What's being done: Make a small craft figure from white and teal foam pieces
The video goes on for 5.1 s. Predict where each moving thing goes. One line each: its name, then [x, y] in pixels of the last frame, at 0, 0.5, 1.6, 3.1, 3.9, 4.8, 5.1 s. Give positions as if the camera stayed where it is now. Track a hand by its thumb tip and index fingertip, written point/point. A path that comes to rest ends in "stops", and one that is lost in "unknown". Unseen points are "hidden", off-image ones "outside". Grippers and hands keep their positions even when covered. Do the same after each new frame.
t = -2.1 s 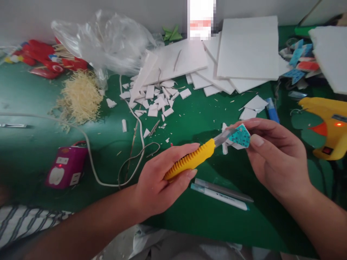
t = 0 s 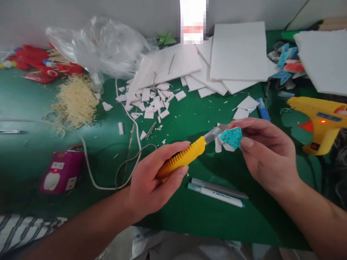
teal dotted foam piece: [232, 137] [228, 139] [233, 132] [225, 139] [223, 139] [226, 141] [229, 141]
left hand: [182, 166]/[191, 146] [184, 170]/[195, 153] [182, 169]/[195, 153] [184, 165]/[198, 153] [184, 165]/[196, 152] [183, 165]/[198, 153] [183, 164]/[200, 154]
right hand: [238, 138]/[240, 126] [232, 138]/[234, 130] [235, 136]/[245, 136] [229, 138]/[237, 128] [226, 138]/[229, 130] [228, 139]/[225, 129] [230, 136]/[226, 128]

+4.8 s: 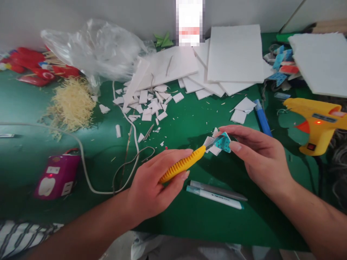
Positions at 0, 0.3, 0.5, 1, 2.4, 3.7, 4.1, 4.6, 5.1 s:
yellow utility knife: [190, 160] [191, 160] [193, 159] [193, 158] [124, 119] [134, 124] stops
teal dotted foam piece: [223, 143] [226, 143] [227, 143] [228, 143] [209, 151] [206, 150] [204, 153] stops
thin grey wire with metal tip: [149, 154] [149, 154] [149, 154] [149, 154] [149, 154] [166, 147] [184, 169] [198, 176] [187, 161]
left hand: [181, 169]/[195, 156] [181, 167]/[198, 157] [180, 167]/[195, 157] [180, 166]/[195, 160] [120, 128]/[126, 105] [162, 151]/[164, 153] [184, 171]/[183, 175] [197, 174]/[199, 176] [183, 158]/[186, 165]
right hand: [225, 141]/[222, 131] [227, 138]/[224, 131] [229, 138]/[224, 131] [232, 138]/[225, 130] [211, 155]/[213, 148] [212, 153]/[206, 144] [210, 159]/[202, 146] [207, 170]/[202, 173] [228, 151]/[228, 155]

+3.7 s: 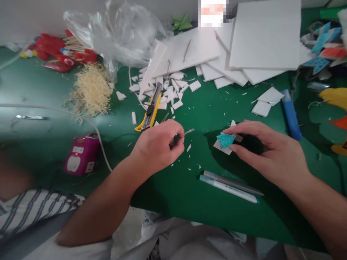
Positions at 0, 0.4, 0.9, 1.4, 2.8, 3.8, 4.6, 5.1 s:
thin grey wire with metal tip: [186, 133] [210, 151] [221, 161] [211, 145] [227, 151] [227, 153] [215, 139] [215, 140]
left hand: [179, 138]/[180, 141] [203, 158]/[203, 162] [216, 162]/[218, 165] [202, 146]/[205, 153] [226, 157]/[224, 152] [226, 155]/[221, 162] [212, 139]/[209, 143] [213, 141]/[210, 144]
right hand: [231, 144]/[226, 134] [229, 149]/[223, 135] [227, 159]/[223, 161] [253, 141]/[254, 145] [230, 159]/[225, 163] [231, 154]/[220, 152] [285, 118]/[302, 90] [261, 124]/[265, 113]

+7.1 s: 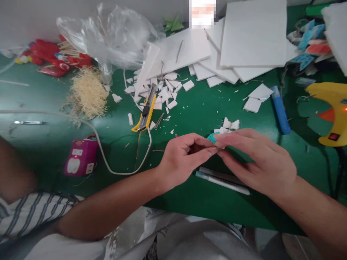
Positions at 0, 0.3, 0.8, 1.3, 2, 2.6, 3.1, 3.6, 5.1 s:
thin grey wire with metal tip: [217, 149] [217, 148] [220, 155] [218, 150] [221, 155] [216, 149] [220, 153] [210, 144] [207, 139]
left hand: [219, 149]/[215, 151] [218, 151]/[213, 151] [220, 157]/[217, 161] [218, 152]/[214, 152] [222, 158]/[217, 161] [220, 149]/[212, 153] [219, 157]/[217, 153] [209, 144]/[207, 147] [204, 141]/[206, 146]
right hand: [222, 146]/[211, 143] [226, 146]/[213, 145] [227, 152]/[209, 153] [222, 148]/[211, 145] [227, 152]/[211, 153] [225, 149]/[215, 156] [226, 151]/[207, 155] [214, 143]/[218, 128] [217, 145]/[205, 133]

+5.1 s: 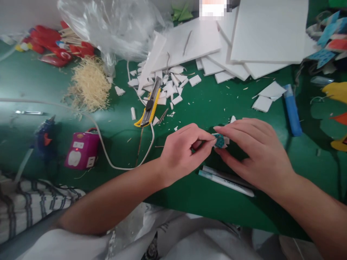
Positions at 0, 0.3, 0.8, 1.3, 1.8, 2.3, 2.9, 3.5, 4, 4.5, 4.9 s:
yellow utility knife: [150, 105] [150, 105] [150, 105] [150, 105] [150, 105] [150, 105] [152, 98] [202, 129] [211, 141] [217, 138] [214, 132]
teal dotted foam piece: [219, 141] [219, 142] [219, 144] [219, 145] [220, 145] [232, 134] [236, 128] [243, 124] [242, 125] stops
thin grey wire with metal tip: [214, 137] [214, 137] [214, 138] [215, 138] [216, 138] [187, 140] [177, 125] stops
left hand: [210, 139]/[212, 144] [211, 139]/[213, 144] [210, 139]/[213, 144] [211, 137]/[213, 142] [211, 137]/[212, 142] [189, 136]/[191, 140] [153, 107]/[152, 96] [187, 134]/[203, 124] [202, 144]/[216, 139] [204, 145]/[216, 136] [198, 139]/[206, 130]
right hand: [223, 144]/[212, 131] [222, 145]/[210, 132] [218, 148]/[212, 135] [218, 150]/[214, 135] [219, 150]/[214, 134] [229, 141]/[226, 122] [236, 134]/[231, 117] [240, 130]/[240, 113] [240, 131]/[237, 114] [242, 133]/[235, 115] [241, 133]/[234, 116]

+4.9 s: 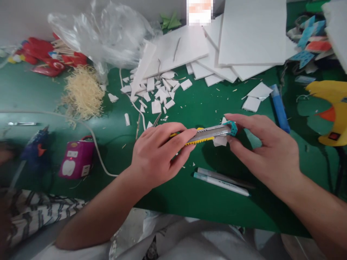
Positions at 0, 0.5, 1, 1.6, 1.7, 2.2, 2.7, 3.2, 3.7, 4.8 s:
yellow utility knife: [201, 136] [197, 139] [196, 138] [194, 140] [193, 140] [194, 145] [199, 145] [202, 145] [203, 144] [198, 143]
teal dotted foam piece: [231, 129] [228, 130] [227, 130] [229, 131] [231, 130] [231, 127] [234, 123] [236, 120] [235, 120] [236, 124]
left hand: [188, 142]/[195, 134] [189, 144]/[196, 137] [187, 143]/[196, 136] [183, 137]/[194, 133] [183, 136]/[193, 134] [200, 150]/[201, 134] [207, 151]/[204, 135] [212, 149]/[207, 134] [212, 149]/[207, 134] [197, 150]/[205, 136]
right hand: [231, 134]/[222, 118] [229, 135]/[222, 120] [228, 135]/[220, 119] [225, 137]/[219, 118] [227, 135]/[218, 118] [226, 133]/[229, 119] [230, 130]/[235, 116] [231, 126]/[237, 113] [231, 126]/[238, 118] [239, 123]/[242, 118]

